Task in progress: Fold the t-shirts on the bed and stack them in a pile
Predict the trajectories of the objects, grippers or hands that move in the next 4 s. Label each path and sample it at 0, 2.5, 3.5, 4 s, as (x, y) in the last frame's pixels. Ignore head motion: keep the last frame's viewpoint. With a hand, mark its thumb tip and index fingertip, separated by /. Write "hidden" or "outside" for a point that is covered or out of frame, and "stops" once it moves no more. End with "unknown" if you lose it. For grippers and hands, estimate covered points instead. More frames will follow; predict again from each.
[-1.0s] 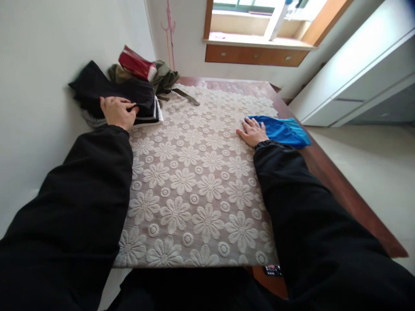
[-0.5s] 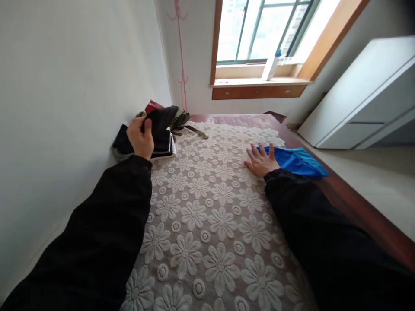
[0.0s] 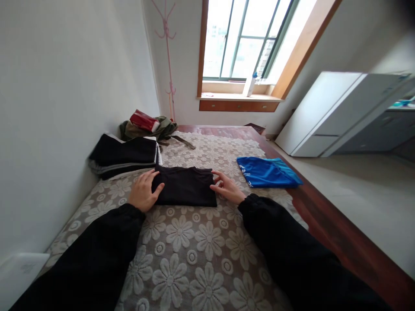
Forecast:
black t-shirt with chest print: (185, 186) (196, 174) stops
left hand: (163, 183)/(161, 174) (157, 167)/(146, 153) (156, 163)/(156, 157) (130, 171)/(134, 161)
right hand: (211, 187)/(210, 174) (244, 171)/(247, 154) (246, 165)/(244, 162) (275, 173)/(280, 169)

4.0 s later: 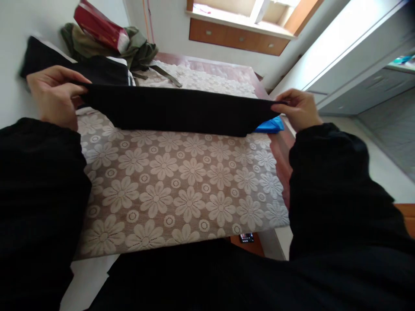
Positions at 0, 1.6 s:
black t-shirt with chest print: (182, 109) (185, 137)
left hand: (89, 94)/(92, 82) (132, 98)/(119, 82)
right hand: (267, 110)/(274, 104) (240, 113)/(240, 108)

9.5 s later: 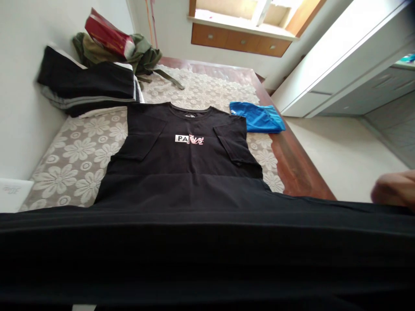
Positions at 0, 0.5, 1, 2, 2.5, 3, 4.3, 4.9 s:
black t-shirt with chest print: hidden hidden (188, 158) (190, 142) (189, 140) (187, 157) stops

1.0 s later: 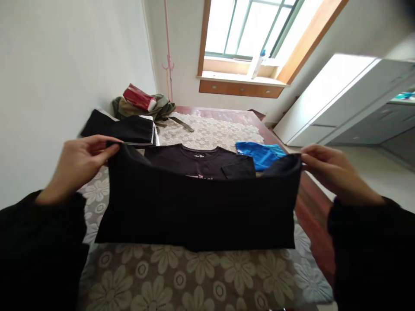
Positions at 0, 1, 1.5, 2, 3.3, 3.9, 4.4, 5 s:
black t-shirt with chest print: (198, 200) (200, 182) (199, 181) (197, 199) stops
right hand: (294, 156)/(295, 160) (265, 178)/(274, 186) (268, 215)/(286, 225) (268, 214)/(276, 220) (196, 186)/(193, 171) (219, 182)/(219, 167) (203, 183)/(199, 169) (195, 183)/(192, 168)

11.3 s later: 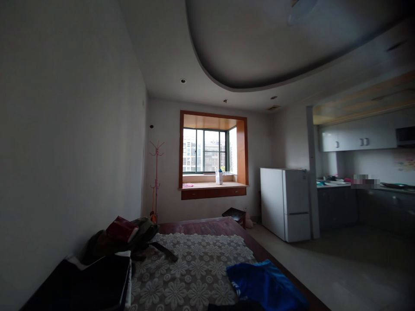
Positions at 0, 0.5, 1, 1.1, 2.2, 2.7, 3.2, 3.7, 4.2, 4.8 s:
black t-shirt with chest print: (230, 308) (230, 308) (230, 308) (230, 308) (230, 308) (230, 308) outside outside outside outside
right hand: (192, 306)/(187, 294) outside outside outside outside outside outside outside (258, 303)/(257, 310) (257, 303)/(256, 308)

